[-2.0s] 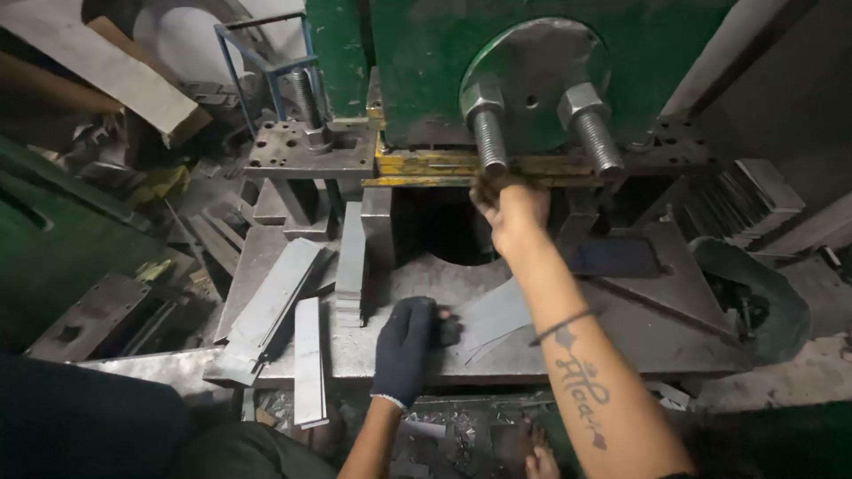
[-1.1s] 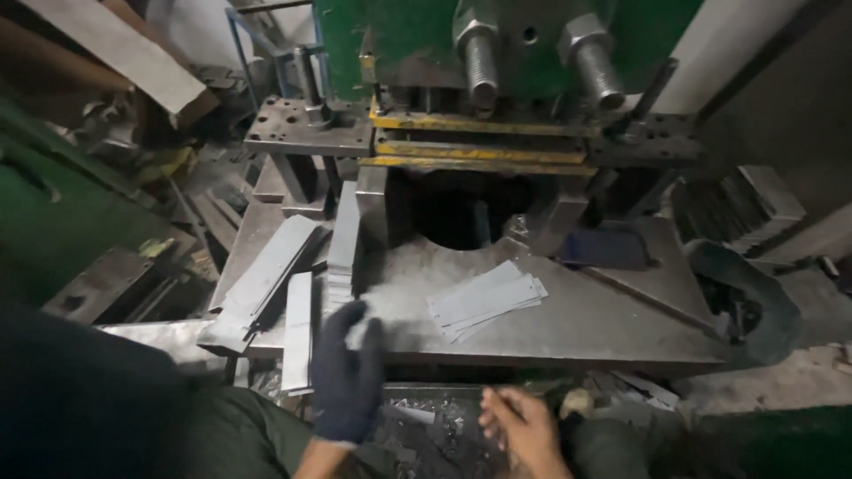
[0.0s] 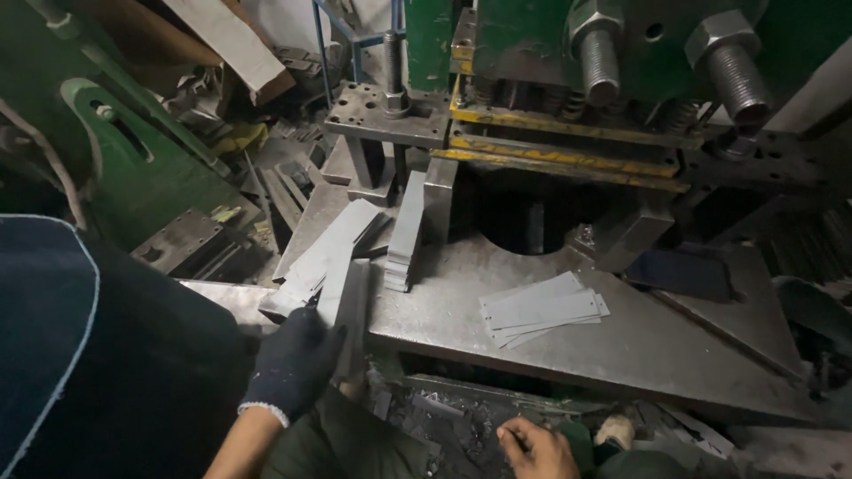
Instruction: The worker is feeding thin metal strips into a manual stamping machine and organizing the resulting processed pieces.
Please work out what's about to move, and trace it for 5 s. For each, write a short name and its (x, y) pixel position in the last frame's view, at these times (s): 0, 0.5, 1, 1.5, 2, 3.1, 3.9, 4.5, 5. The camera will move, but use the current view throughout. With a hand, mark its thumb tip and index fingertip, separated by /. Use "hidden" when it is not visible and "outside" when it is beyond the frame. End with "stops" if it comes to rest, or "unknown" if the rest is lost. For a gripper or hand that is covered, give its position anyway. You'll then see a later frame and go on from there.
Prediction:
bunch of grey metal strips: (335, 290) (309, 265) (442, 291) (452, 276) (451, 277) (454, 272) (453, 281) (451, 279) (459, 271)
thin grey metal strip: hidden hidden (503, 307) (579, 206) (551, 149) hidden (559, 315) (572, 303) (572, 303)
left hand: (340, 335)/(322, 343) (312, 311)/(326, 317) (471, 346)/(464, 324) (485, 318)/(459, 304) (454, 298)/(452, 301) (466, 306)/(466, 304) (471, 306)/(432, 298) (495, 312)/(460, 309) (474, 307)/(468, 305)
right hand: (505, 438)/(507, 438) (506, 442)/(508, 442) (507, 326)/(495, 325) (577, 212)/(584, 219) (572, 170)/(565, 162) (581, 163)/(579, 161) (565, 317)/(565, 324) (558, 326)/(558, 335) (564, 339)/(558, 345)

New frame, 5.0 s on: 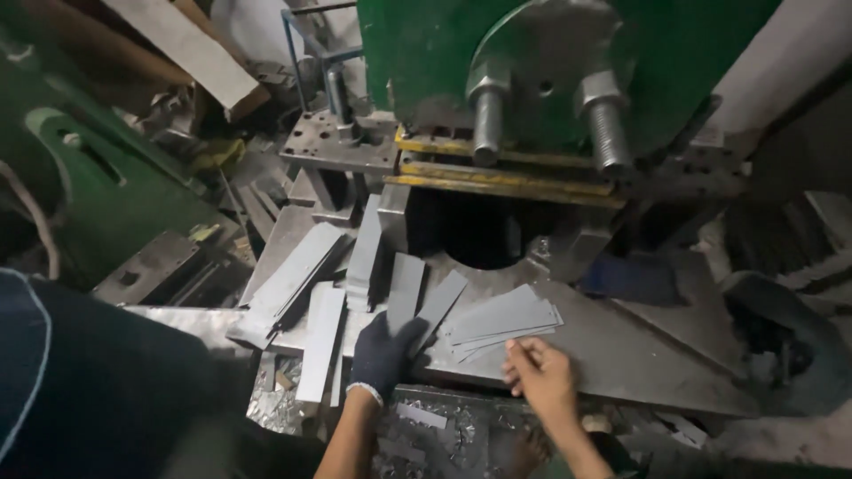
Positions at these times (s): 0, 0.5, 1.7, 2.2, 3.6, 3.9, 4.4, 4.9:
bunch of grey metal strips: (405, 290) (402, 289) (420, 298) (408, 293) (407, 292) (406, 292) (412, 295) (417, 297)
thin grey metal strip: (438, 307) (435, 304) (455, 320) (504, 220) (482, 175) (477, 176) (492, 238) (508, 304)
left hand: (419, 325)/(416, 323) (418, 321)/(410, 326) (430, 333)/(410, 327) (419, 312)/(411, 316) (415, 309)/(410, 317) (398, 297)/(420, 323) (404, 306)/(410, 320) (413, 307)/(406, 315)
right hand: (511, 349)/(506, 354) (510, 350)/(506, 356) (467, 318)/(468, 317) (510, 231)/(519, 233) (512, 194)/(524, 189) (511, 194)/(521, 190) (518, 186)/(531, 188) (521, 313)/(519, 313)

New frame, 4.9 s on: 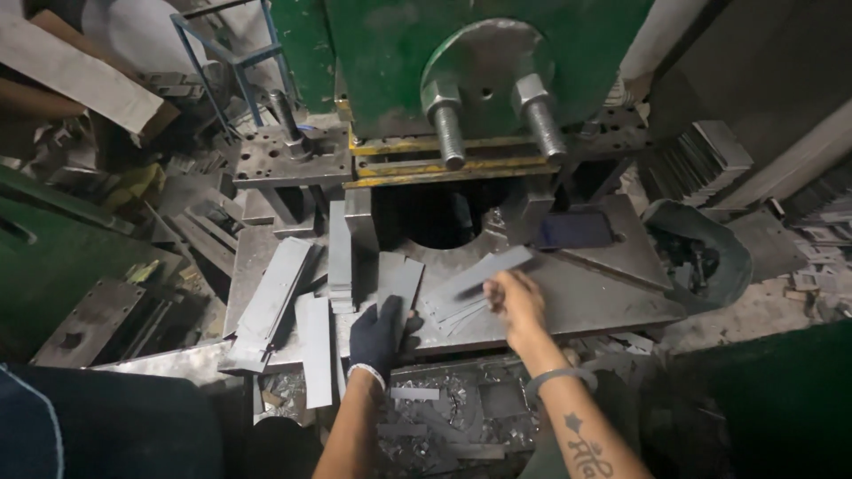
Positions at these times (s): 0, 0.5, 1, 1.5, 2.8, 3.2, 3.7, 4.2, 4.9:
bunch of grey metal strips: (401, 286) (392, 282) stops
thin grey metal strip: hidden (423, 298) (460, 204) (429, 159) (423, 155) (422, 158) (421, 156) (422, 159) (449, 166)
left hand: (400, 296)/(392, 304) (410, 300)/(391, 304) (393, 296)/(391, 307) (391, 295)/(387, 306) (386, 290)/(410, 318) (394, 287)/(410, 309) (384, 288)/(407, 309) (388, 290)/(406, 309) (388, 295)/(404, 311)
right hand: (495, 278)/(494, 279) (440, 301)/(441, 301) (468, 211)/(479, 213) (465, 176)/(463, 166) (464, 162)/(466, 163) (464, 163)/(466, 163) (463, 161)/(465, 161) (462, 163)/(467, 164) (468, 175)/(465, 173)

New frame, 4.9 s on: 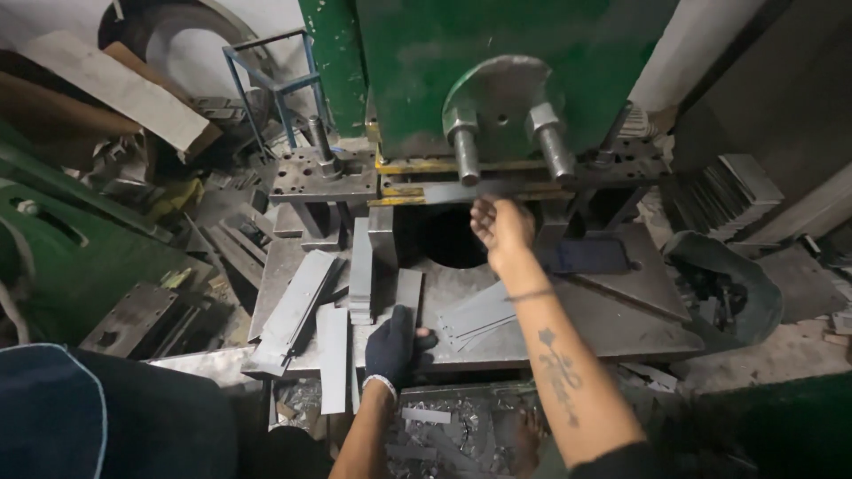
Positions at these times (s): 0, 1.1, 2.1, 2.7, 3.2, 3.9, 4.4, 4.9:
thin grey metal strip: (473, 190) (493, 305) hidden hidden hidden hidden hidden hidden
thin grey metal strip: hidden (438, 317) (465, 249) (453, 183) stops
left hand: (408, 310)/(422, 328) (421, 322)/(405, 323) (400, 312)/(410, 321) (405, 310)/(412, 321) (409, 309)/(413, 320) (407, 308)/(418, 319) (406, 310)/(417, 322) (393, 312)/(424, 330)
right hand: (490, 199)/(487, 197) (501, 319)/(500, 323) (474, 259)/(482, 260) (491, 193)/(477, 186) (490, 193)/(485, 188) (487, 186)/(487, 189) (485, 193)/(481, 190) (492, 197)/(502, 192)

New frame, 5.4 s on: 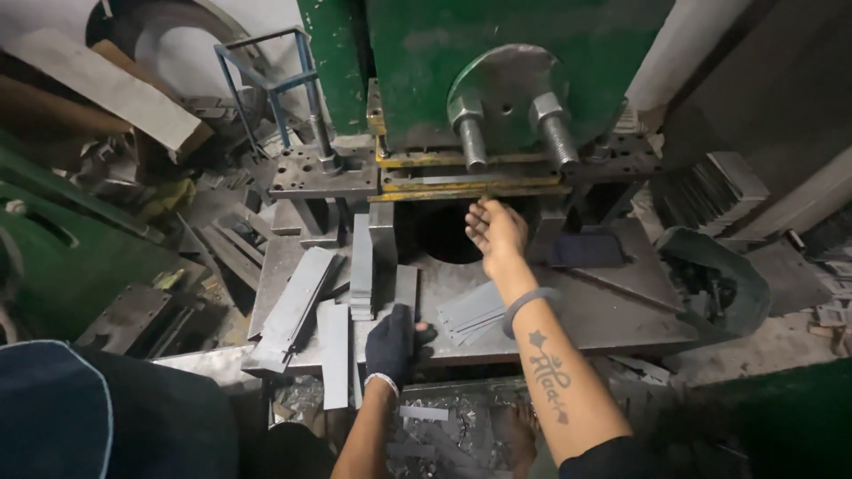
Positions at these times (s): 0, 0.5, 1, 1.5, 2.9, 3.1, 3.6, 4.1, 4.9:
thin grey metal strip: (459, 180) (480, 229) (482, 305) (500, 295) hidden hidden hidden hidden hidden
thin grey metal strip: hidden hidden (427, 310) (435, 306) (451, 186) (450, 184) (463, 205) (476, 228) (490, 293)
left hand: (400, 308)/(419, 319) (397, 313)/(421, 324) (432, 318)/(422, 318) (415, 310)/(415, 323) (397, 311)/(415, 322) (395, 309)/(415, 322) (395, 309)/(415, 321) (394, 310)/(418, 321) (419, 329)/(414, 337)
right hand: (483, 203)/(483, 203) (489, 235)/(490, 237) (492, 304)/(492, 314) (443, 314)/(443, 309) (490, 195)/(487, 193) (486, 192)/(489, 189) (489, 196)/(495, 187) (492, 235)/(488, 235) (420, 315)/(423, 313)

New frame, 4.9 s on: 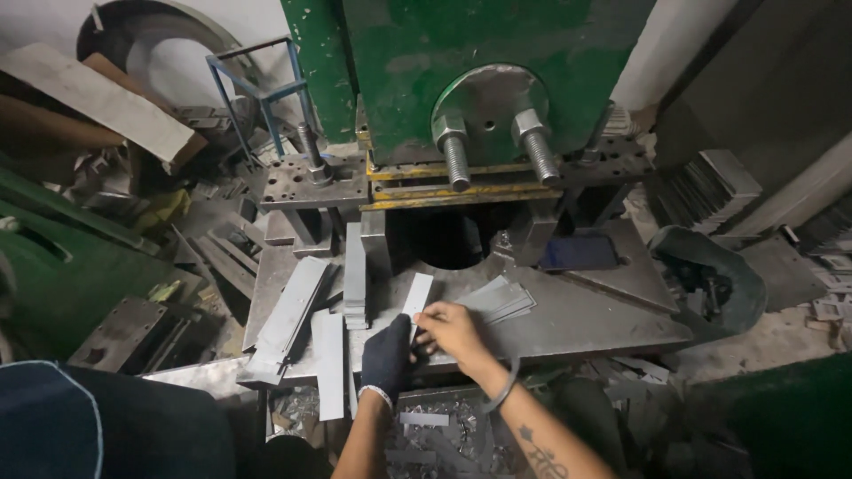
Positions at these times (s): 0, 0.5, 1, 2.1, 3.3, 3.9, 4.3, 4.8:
thin grey metal strip: (415, 303) (456, 188) (443, 188) hidden (478, 308) stops
left hand: (414, 333)/(410, 341) (391, 308)/(414, 325) (393, 311)/(413, 323) (396, 313)/(414, 324) (402, 325)/(415, 337) (394, 324)/(408, 333) (391, 326)/(406, 333) (395, 331)/(411, 341)
right hand: (415, 318)/(418, 316) (475, 207)/(475, 198) (482, 201)/(478, 194) (483, 193)/(488, 182) (549, 430)/(563, 432) (513, 402)/(517, 401) (509, 408)/(516, 399) (513, 404)/(524, 401)

